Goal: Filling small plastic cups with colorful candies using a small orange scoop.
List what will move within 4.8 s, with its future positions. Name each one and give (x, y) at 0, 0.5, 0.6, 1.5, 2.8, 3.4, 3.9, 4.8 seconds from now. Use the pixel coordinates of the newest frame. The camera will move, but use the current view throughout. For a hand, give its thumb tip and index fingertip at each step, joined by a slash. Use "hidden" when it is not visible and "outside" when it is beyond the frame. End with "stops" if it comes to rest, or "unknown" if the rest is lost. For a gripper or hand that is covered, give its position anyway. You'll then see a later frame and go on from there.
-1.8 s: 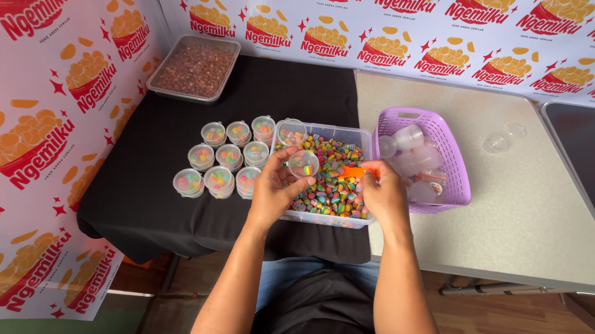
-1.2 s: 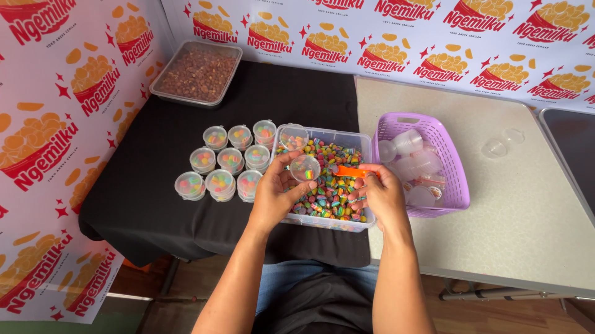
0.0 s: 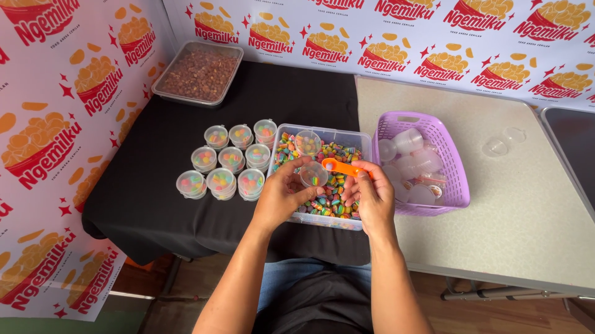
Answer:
small orange scoop: (342, 168) (334, 172) (333, 173) (329, 176) (359, 172) (355, 167) (355, 167) (363, 173)
left hand: (321, 193)/(309, 159) (322, 197)/(312, 163) (322, 197)/(312, 165) (322, 198)/(313, 164) (318, 190)/(304, 156) (318, 186)/(300, 151) stops
right hand: (363, 172)/(354, 162) (354, 174)/(345, 166) (352, 175)/(343, 166) (345, 177)/(335, 170) (368, 175)/(372, 168) (362, 165)/(364, 159) (358, 164)/(361, 160) (373, 168)/(370, 168)

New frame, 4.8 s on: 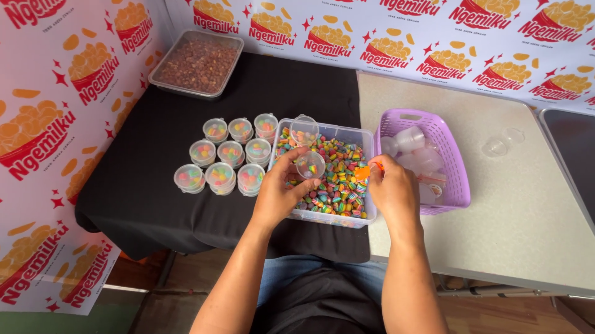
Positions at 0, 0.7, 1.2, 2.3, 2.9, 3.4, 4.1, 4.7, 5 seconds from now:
small orange scoop: (364, 172) (361, 175) (359, 175) (349, 168) (332, 170) (330, 173) (326, 177) (326, 177) (350, 171)
left hand: (318, 186)/(302, 148) (320, 185)/(304, 148) (320, 186)/(305, 150) (322, 192)/(309, 155) (324, 193)/(314, 159) (324, 194)/(315, 160) (328, 193)/(318, 158) (327, 192)/(316, 157) (322, 185)/(307, 151)
right hand: (375, 166)/(371, 167) (372, 170)/(367, 172) (371, 173)/(363, 175) (371, 171)/(359, 164) (353, 173)/(342, 165) (348, 175)/(336, 167) (341, 179)/(332, 172) (342, 181)/(333, 174) (361, 177)/(360, 166)

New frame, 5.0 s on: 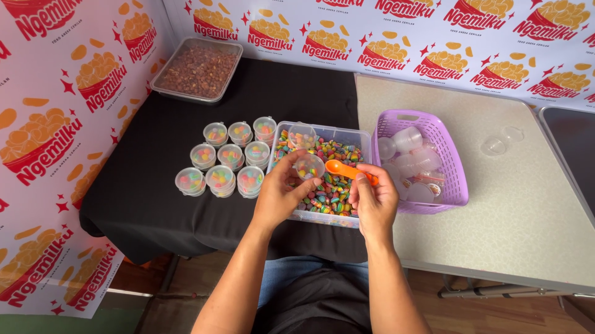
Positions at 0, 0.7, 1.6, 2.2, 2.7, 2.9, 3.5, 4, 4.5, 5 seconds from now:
small orange scoop: (349, 171) (359, 177) (342, 175) (340, 172) (340, 171) (340, 167) (343, 164) (334, 170) (331, 171) (329, 172)
right hand: (360, 176)/(358, 166) (367, 182)/(368, 171) (348, 179)/(344, 171) (349, 170)/(343, 165) (354, 169)/(347, 164) (356, 166)/(349, 160) (364, 166)/(355, 156) (352, 170)/(343, 162) (349, 172)/(340, 164) (345, 175)/(336, 167)

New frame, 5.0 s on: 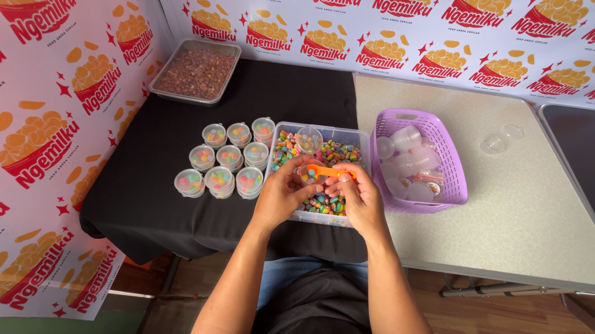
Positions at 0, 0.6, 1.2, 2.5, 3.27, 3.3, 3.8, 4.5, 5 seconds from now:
small clear plastic cup with hinged lid: (311, 173) (307, 166) (300, 162) (300, 161) (296, 158) (296, 158) (296, 158) (292, 157) (290, 155)
small orange scoop: (328, 172) (346, 162) (338, 161) (333, 140) (323, 134) (323, 135) (325, 136) (323, 135) (311, 137)
left hand: (321, 191)/(310, 157) (318, 180)/(302, 145) (311, 176)/(294, 144) (311, 176)/(294, 142) (305, 173)/(288, 141) (305, 174)/(288, 141) (307, 173)/(289, 140) (302, 170)/(282, 140) (302, 169)/(278, 139)
right hand: (344, 175)/(335, 166) (362, 172)/(355, 161) (347, 170)/(340, 161) (342, 139)/(335, 135) (330, 132)/(324, 130) (329, 132)/(324, 130) (332, 130)/(326, 130) (335, 126)/(328, 126) (318, 129)/(312, 131)

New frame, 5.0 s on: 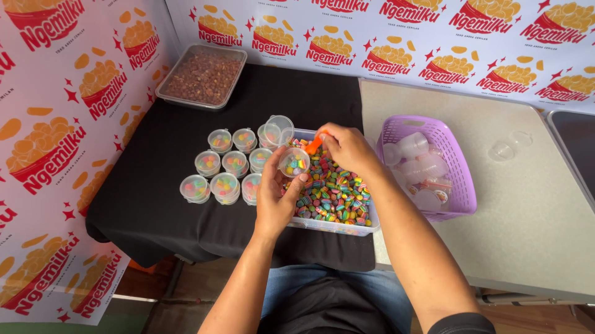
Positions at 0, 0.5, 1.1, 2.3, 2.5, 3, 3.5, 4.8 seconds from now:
small clear plastic cup with hinged lid: (294, 162) (294, 163) (312, 177) (319, 182) (320, 181) (307, 172) (313, 178) (329, 186)
small orange scoop: (315, 144) (324, 147) (346, 167) (340, 179) (338, 179) (337, 167) (334, 188) hidden
left hand: (306, 177)/(282, 146) (306, 176)/(283, 146) (325, 195)/(308, 160) (328, 199)/(316, 166) (328, 199)/(315, 165) (316, 184)/(283, 146) (323, 192)/(291, 148) (332, 197)/(328, 172)
right hand: (322, 135)/(317, 137) (334, 137)/(328, 139) (368, 160)/(357, 156) (353, 177)/(344, 171) (350, 178)/(341, 173) (346, 175)/(338, 163) (339, 174)/(335, 170) (336, 192)/(344, 172)

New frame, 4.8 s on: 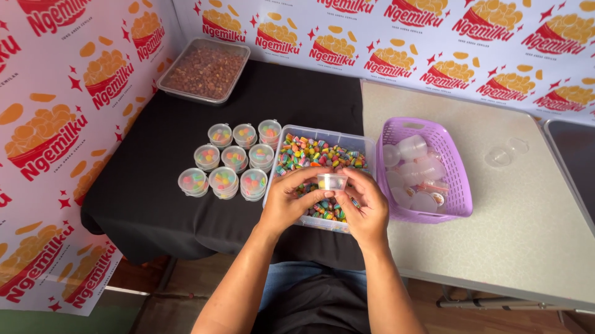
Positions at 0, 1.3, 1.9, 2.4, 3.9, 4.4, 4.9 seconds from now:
small clear plastic cup with hinged lid: (331, 183) (330, 190) (341, 206) (341, 204) (242, 130) stops
left hand: (333, 194)/(331, 169) (330, 197)/(330, 181) (335, 212)/(336, 195) (346, 224)/(340, 191) (244, 146)/(242, 130) (245, 136)/(244, 117) (307, 182)/(310, 169)
right hand: (338, 190)/(346, 170) (332, 194)/(335, 180) (341, 210)/(353, 194) (344, 210)/(356, 197) (341, 204)/(343, 186) (344, 202)/(346, 184) (420, 173)/(421, 163)

